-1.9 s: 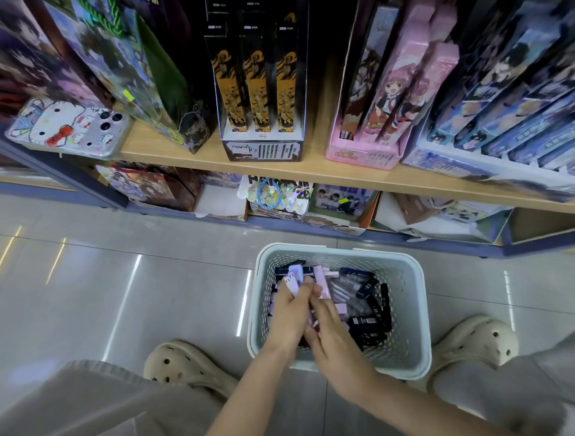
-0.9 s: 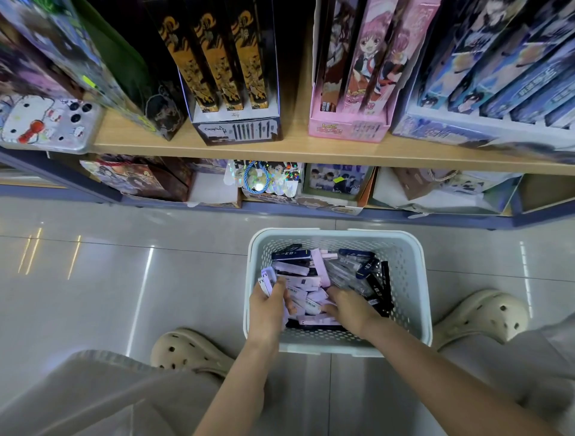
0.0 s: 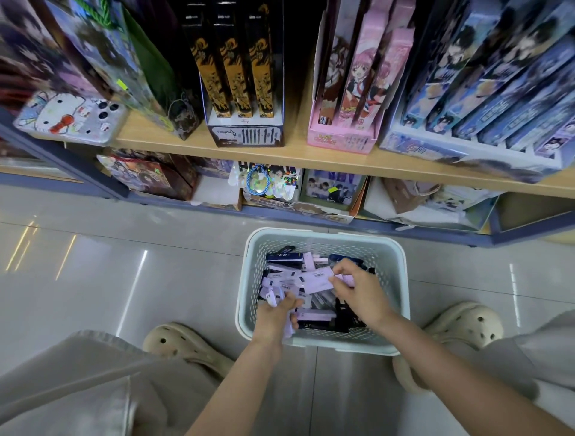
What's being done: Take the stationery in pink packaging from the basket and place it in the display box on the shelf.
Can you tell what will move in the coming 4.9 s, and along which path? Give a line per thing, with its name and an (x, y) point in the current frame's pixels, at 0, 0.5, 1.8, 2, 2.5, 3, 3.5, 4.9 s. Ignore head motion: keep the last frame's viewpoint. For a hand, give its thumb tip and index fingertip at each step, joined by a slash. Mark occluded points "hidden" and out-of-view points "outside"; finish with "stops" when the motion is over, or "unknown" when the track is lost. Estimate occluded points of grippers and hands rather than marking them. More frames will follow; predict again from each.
lilac lead refill case: (325, 281) (302, 268) (305, 120) outside hidden hidden hidden hidden
pink lead refill case: hidden hidden (215, 176) (189, 91) outside outside outside outside
lilac lead refill case: (277, 301) (262, 278) (133, 106) (83, 7) outside outside outside outside
left hand: (295, 294)/(296, 299) (291, 260)/(285, 281) (196, 81)/(199, 116) outside/(156, 30) outside outside outside outside
right hand: (329, 278)/(333, 281) (317, 262)/(320, 271) (276, 136)/(268, 65) outside unknown

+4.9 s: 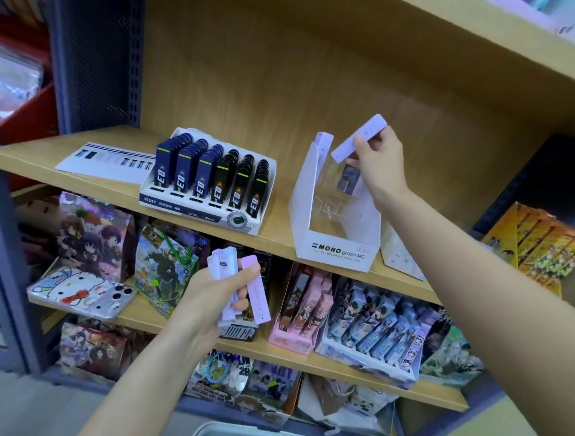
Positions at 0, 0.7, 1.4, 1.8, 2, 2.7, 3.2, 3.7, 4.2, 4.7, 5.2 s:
lilac lead refill case: (358, 138) (335, 139) (326, 152) stops
pink lead refill case: (256, 290) (252, 287) (256, 290) (265, 300) (322, 266) (375, 168) (382, 167) (395, 165) stops
light blue lead refill case: (230, 274) (228, 272) (228, 273) (236, 280) (257, 280) (315, 216) (322, 219) (351, 221) (376, 144) (339, 150) (332, 160)
lilac lead refill case: (218, 271) (217, 270) (214, 269) (221, 276) (244, 267) (295, 219) (296, 224) (309, 228) (280, 234) (293, 217) (289, 214)
left hand: (259, 267)/(254, 273) (256, 265)/(252, 269) (253, 265)/(251, 269) (261, 272)/(258, 279) (270, 256)/(270, 264) (315, 201)/(322, 203) (321, 202)/(323, 195) (335, 215)/(336, 223) (290, 222)/(291, 220) (297, 192)/(302, 200) (295, 189)/(299, 200)
right hand: (359, 139)/(359, 137) (340, 134)/(341, 119) (281, 233)/(277, 232) (256, 293)/(261, 272) (313, 254)/(322, 234) (384, 152)/(381, 148) (371, 157)/(361, 165) (359, 192)/(348, 192) (389, 136)/(384, 131) (349, 135)/(340, 135) (335, 143)/(330, 140)

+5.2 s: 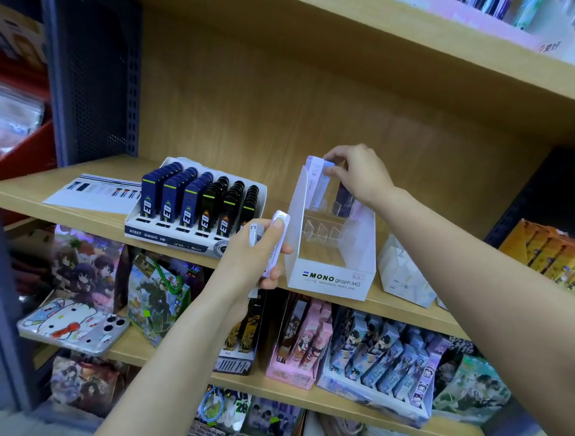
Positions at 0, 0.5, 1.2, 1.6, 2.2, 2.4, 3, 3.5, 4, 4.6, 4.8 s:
lilac lead refill case: (275, 243) (272, 245) (342, 195) (313, 205) (305, 201) stops
translucent white lead refill case: (253, 238) (253, 261) (265, 236) (266, 240) (271, 243) (273, 249) (327, 257) (338, 202) (318, 208) stops
left hand: (280, 217)/(286, 228) (278, 230)/(289, 237) (266, 249)/(272, 248) (275, 229)/(277, 241) (273, 229)/(281, 243) (264, 237)/(277, 252) (325, 265)/(324, 255) (316, 281)/(314, 269) (305, 286)/(307, 265) (231, 392)/(231, 382) outside
right hand: (326, 166)/(320, 163) (343, 167)/(335, 154) (364, 184)/(365, 180) (319, 197)/(318, 190) (312, 196)/(310, 180) (314, 199)/(299, 202) (347, 252)/(340, 242) (357, 190)/(353, 183) (326, 196)/(322, 181) (326, 327)/(316, 322) outside

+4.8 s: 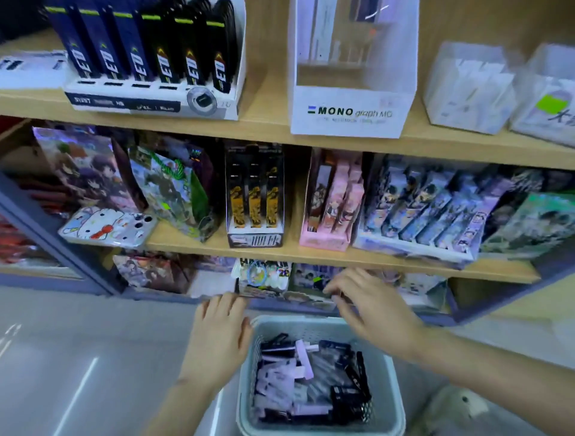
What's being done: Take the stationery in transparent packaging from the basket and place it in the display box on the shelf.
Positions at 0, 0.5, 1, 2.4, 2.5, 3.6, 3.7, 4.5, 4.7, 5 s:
blue 0.3 lead case with rounded top: hidden hidden hidden (301, 353) (302, 353) (288, 341) (289, 335) (275, 298) (258, 250) (231, 171)
blue and white striped lead case: hidden hidden hidden hidden hidden (323, 343) (321, 339) (329, 306) (366, 268) (408, 93)
dark navy lead refill case: hidden hidden hidden hidden hidden (309, 355) (306, 352) (292, 319) (279, 274) (260, 199)
left hand: (246, 320)/(245, 313) (254, 357)/(248, 338) (255, 352)/(249, 339) (302, 369)/(309, 364) (303, 368)/(309, 362) (298, 349)/(304, 352) (298, 342)/(304, 344) (287, 311)/(293, 314) (271, 265)/(280, 267) (252, 185)/(256, 194)
right hand: (332, 298)/(326, 296) (334, 381)/(335, 349) (337, 374)/(331, 359) (347, 423)/(338, 385) (347, 425)/(337, 388) (303, 349)/(301, 347) (302, 348)/(300, 347) (328, 297)/(318, 295) (357, 243)/(350, 258) (389, 94)/(373, 93)

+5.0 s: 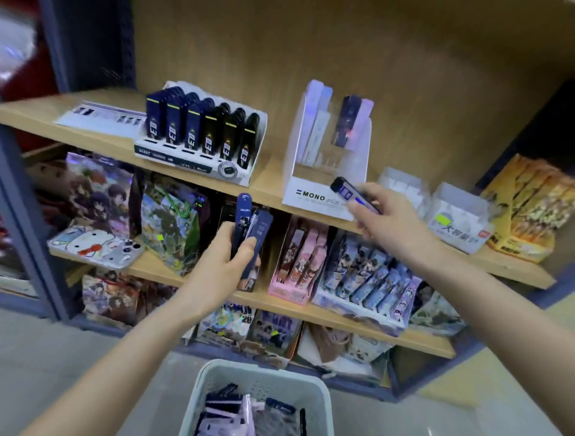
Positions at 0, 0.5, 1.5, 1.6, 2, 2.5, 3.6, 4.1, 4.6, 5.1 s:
blue 0.3 lead case with rounded top: (241, 220) (236, 189) (238, 171) (238, 173) (248, 190) (241, 181) (248, 181) (253, 183) (257, 189) (249, 190)
blue and white striped lead case: (356, 198) (353, 94) (334, 107) stops
dark navy lead refill case: (256, 243) (251, 210) (255, 195) (255, 197) (263, 212) (356, 116) (350, 118) (346, 124) (342, 119) (342, 119)
blue and white striped lead case: hidden hidden hidden hidden hidden (256, 198) (264, 195) (267, 198) (268, 205) (327, 136)
left hand: (252, 233)/(254, 239) (246, 200)/(252, 200) (249, 184)/(252, 189) (249, 185)/(252, 192) (260, 201)/(261, 202) (254, 193)/(255, 202) (263, 190)/(266, 194) (265, 194)/(268, 200) (265, 201)/(273, 199) (245, 200)/(257, 213)
right hand: (345, 196)/(337, 194) (364, 81)/(363, 70) (351, 90)/(344, 80) (346, 90)/(339, 83) (267, 193)/(269, 195) (368, 101)/(372, 92) (368, 90)/(364, 91) (361, 99)/(356, 94) (270, 186)/(270, 195) (344, 121)/(338, 124)

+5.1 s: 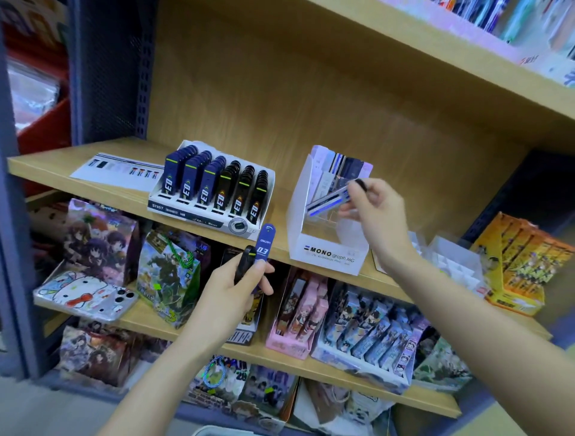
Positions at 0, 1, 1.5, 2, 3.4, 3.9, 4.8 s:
blue 0.3 lead case with rounded top: (263, 249) (269, 246) (271, 243) (282, 227) (233, 188) (211, 183) (205, 189)
blue and white striped lead case: (336, 198) (340, 170) (340, 168) (337, 175) stops
black lead case with yellow stripe: (244, 265) (250, 260) (252, 256) (265, 237) (201, 254) (170, 262) (178, 263)
left hand: (259, 259)/(270, 272) (265, 253)/(278, 263) (266, 250)/(279, 256) (276, 234)/(290, 240) (202, 250)/(200, 263) (168, 262)/(160, 276) (173, 254)/(175, 261)
right hand: (352, 185)/(346, 188) (343, 151)/(340, 149) (343, 150)/(343, 147) (339, 164)/(339, 153) (244, 174)/(244, 170) (218, 160)/(211, 162) (204, 191)/(206, 194)

